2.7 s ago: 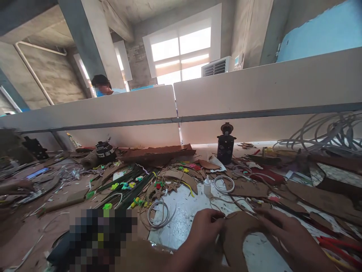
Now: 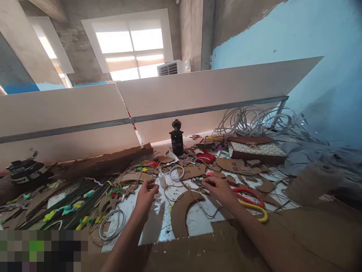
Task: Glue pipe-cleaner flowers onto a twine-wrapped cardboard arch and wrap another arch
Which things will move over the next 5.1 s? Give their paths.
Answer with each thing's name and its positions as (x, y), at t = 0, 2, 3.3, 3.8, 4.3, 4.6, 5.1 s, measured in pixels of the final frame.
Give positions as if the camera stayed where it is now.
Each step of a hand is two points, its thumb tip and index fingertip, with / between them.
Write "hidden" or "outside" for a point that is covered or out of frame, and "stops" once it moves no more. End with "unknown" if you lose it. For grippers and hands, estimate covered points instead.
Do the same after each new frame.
scissors with red and yellow handles: (242, 199) (232, 194) (248, 210) (248, 209) (248, 208) (245, 196) (252, 201)
piece of jute twine: (176, 187) (172, 187) (171, 188) (171, 187) (171, 186) (171, 187) (168, 189)
left hand: (159, 184)/(156, 181) (198, 207)/(203, 206) (208, 180)/(204, 184) (211, 184)/(208, 186) (209, 184)/(207, 187) (205, 185)/(205, 185) (194, 186)/(201, 178)
right hand: (203, 183)/(203, 187) (246, 199)/(232, 182) (243, 215)/(236, 209) unknown

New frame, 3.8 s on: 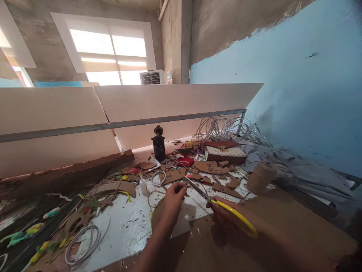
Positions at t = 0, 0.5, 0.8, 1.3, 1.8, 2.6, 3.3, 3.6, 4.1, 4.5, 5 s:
crescent-shaped cardboard arch: (157, 212) (157, 212) hidden hidden hidden (161, 213) (160, 213) (158, 208) (162, 205) (163, 226) (171, 221)
scissors with red and yellow handles: (218, 204) (217, 203) (217, 194) (221, 198) stops
piece of jute twine: (153, 193) (153, 193) (152, 193) (149, 196) (156, 196) (166, 198) (165, 194) (166, 187) (170, 185) (175, 192) (175, 192)
left hand: (189, 185)/(187, 189) (187, 186)/(186, 189) (185, 188)/(184, 187) (175, 190)/(181, 181) (177, 196)/(182, 185) (150, 209)/(151, 209) (160, 208)/(156, 208) (159, 199)/(154, 201) (159, 196)/(151, 196) (174, 194)/(174, 194) (180, 194)/(179, 194)

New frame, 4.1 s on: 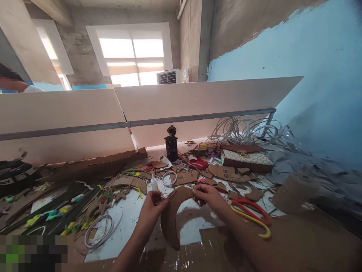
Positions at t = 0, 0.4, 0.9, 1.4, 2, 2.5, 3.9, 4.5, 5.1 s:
crescent-shaped cardboard arch: (171, 208) (170, 230) (179, 227) (168, 232) (174, 235) (172, 235) (155, 220) (133, 217) (146, 225)
small white glue bottle: (154, 184) (154, 184) (154, 184) (154, 184) (154, 184) (154, 184) (154, 184) (167, 174) (183, 163)
piece of jute twine: (180, 187) (185, 195) (186, 195) (176, 199) (179, 195) (180, 202) (161, 187) (124, 200) (144, 190)
left hand: (169, 197)/(161, 195) (184, 197)/(184, 196) (190, 199)/(189, 198) (181, 204)/(180, 200) (185, 202)/(182, 206) (182, 202)/(180, 207) (160, 191)/(161, 190) (130, 187)/(129, 186) (148, 190)/(150, 191)
right hand: (192, 190)/(195, 195) (189, 195)/(194, 200) (188, 194)/(192, 199) (180, 200)/(180, 199) (182, 200)/(185, 204) (184, 205)/(185, 206) (167, 187)/(167, 187) unknown

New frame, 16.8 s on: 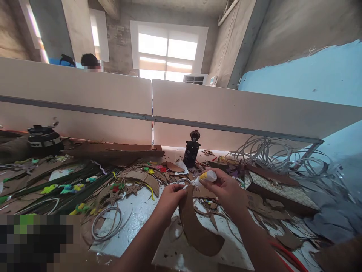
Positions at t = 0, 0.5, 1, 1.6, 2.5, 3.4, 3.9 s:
crescent-shaped cardboard arch: (193, 229) (192, 228) (172, 221) (145, 212) (159, 211) (184, 250) (195, 192)
small white glue bottle: (206, 178) (207, 178) (209, 171) (175, 179) hidden (171, 185) (171, 185)
piece of jute twine: (186, 187) (186, 187) (165, 197) (127, 215) (141, 218) (191, 187) (175, 220)
right hand: (201, 179)/(203, 178) (201, 178)/(203, 177) (213, 170)/(210, 166) (172, 185)/(175, 175) (183, 212)/(180, 210) (199, 190)/(195, 182) (189, 235)/(189, 236)

